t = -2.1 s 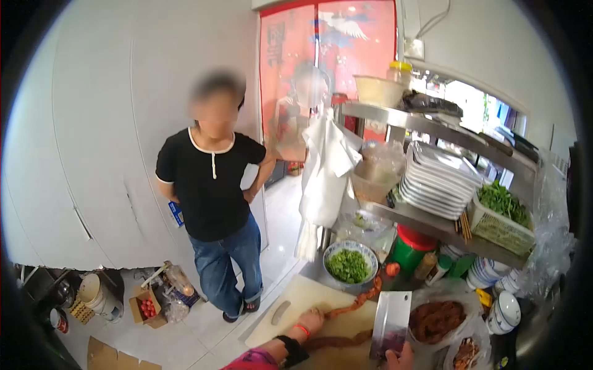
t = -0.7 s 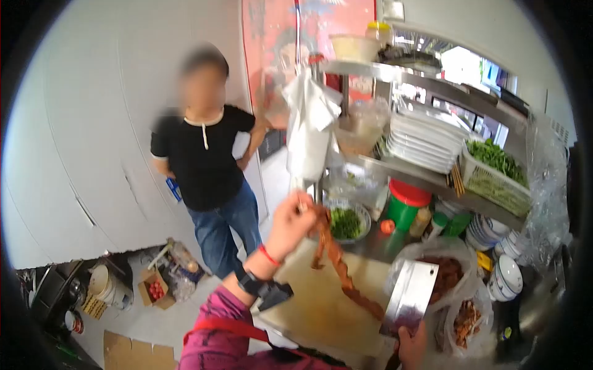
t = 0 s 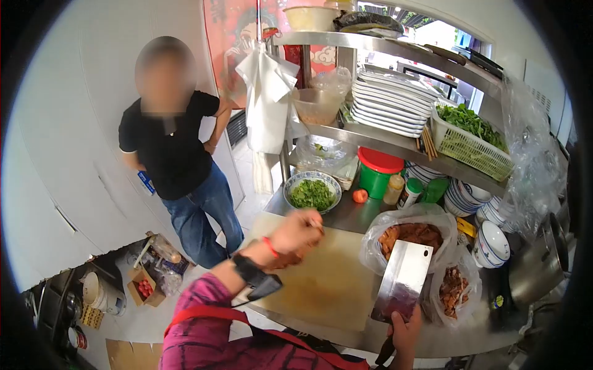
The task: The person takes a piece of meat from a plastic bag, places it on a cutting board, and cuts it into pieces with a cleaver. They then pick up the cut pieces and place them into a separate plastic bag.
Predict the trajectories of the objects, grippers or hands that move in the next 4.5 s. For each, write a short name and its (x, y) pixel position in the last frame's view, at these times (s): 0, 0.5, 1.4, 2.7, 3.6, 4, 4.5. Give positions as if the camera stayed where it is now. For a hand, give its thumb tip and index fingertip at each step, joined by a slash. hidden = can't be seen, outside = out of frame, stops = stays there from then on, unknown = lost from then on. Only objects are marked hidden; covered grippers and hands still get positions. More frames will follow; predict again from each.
steel cleaver: (403, 280) (405, 296) (370, 296) (353, 293) (341, 279) (341, 295) (336, 294)
long wavy strip of braised meat: (283, 262) (293, 260) (314, 259) (298, 255) stops
thick strip of braised meat: (303, 263) (313, 273) (314, 274) (296, 284) (296, 283) stops
left hand: (319, 235)/(321, 226) (360, 276)/(363, 260) (312, 281)/(317, 268) (332, 303)/(344, 294) (327, 304)/(337, 299) (326, 298)/(330, 295) (319, 302)/(326, 296)
right hand: (396, 314)/(405, 300) (397, 327)/(406, 315) (371, 323)/(378, 319) (366, 320)/(368, 316) (352, 308)/(353, 304) (348, 326)/(351, 319) (340, 327)/(344, 321)

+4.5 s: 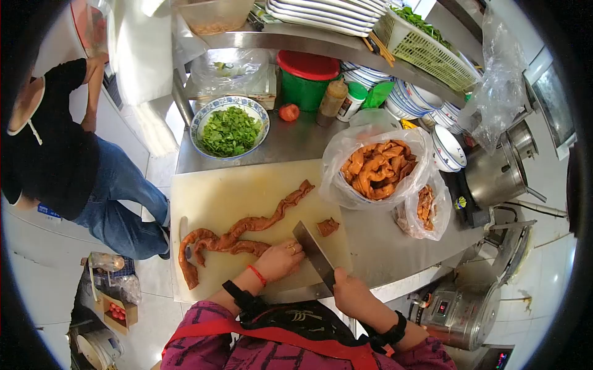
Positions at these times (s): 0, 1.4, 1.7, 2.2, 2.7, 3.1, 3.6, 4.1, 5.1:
steel cleaver: (314, 252) (316, 255) (318, 228) (318, 249) (313, 246) (300, 222) (312, 251) (311, 247) (305, 240)
left hand: (297, 265)/(302, 255) (298, 266)/(306, 259) (306, 260)/(312, 252) (295, 258)/(300, 254) (285, 259)/(290, 253) (288, 262)/(294, 257) (298, 261)/(302, 257) (292, 264)/(294, 259) (299, 260)/(300, 255)
right hand: (338, 288)/(339, 280) (341, 291)/(341, 281) (334, 262)/(336, 255) (338, 285)/(340, 276) (336, 283)/(337, 275) (316, 258)/(320, 247) (336, 285)/(336, 276) (335, 283)/(336, 277) (326, 274)/(330, 266)

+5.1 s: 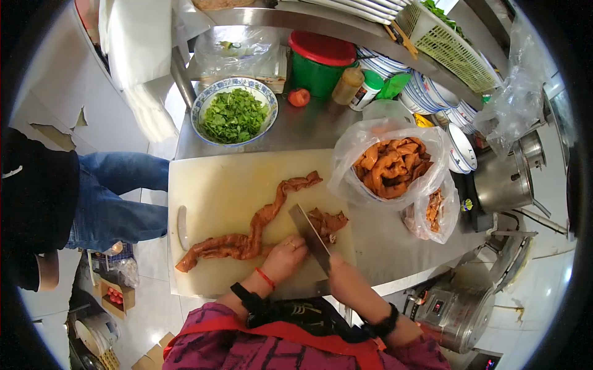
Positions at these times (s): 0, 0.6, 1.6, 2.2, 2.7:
steel cleaver: (310, 237) (354, 227) (292, 240) (245, 242) (236, 238)
long wavy strip of braised meat: (261, 217) (271, 206) (262, 161) stops
thick strip of braised meat: (243, 250) (260, 252) (230, 261) (234, 257) (229, 253)
left hand: (303, 257)/(304, 252) (255, 220)/(256, 194) (277, 262)/(273, 247) (228, 268)/(230, 262) (230, 268)/(236, 259)
right hand: (330, 274)/(335, 266) (360, 265)/(367, 254) (317, 276)/(321, 261) (265, 283)/(272, 267) (250, 282)/(253, 272)

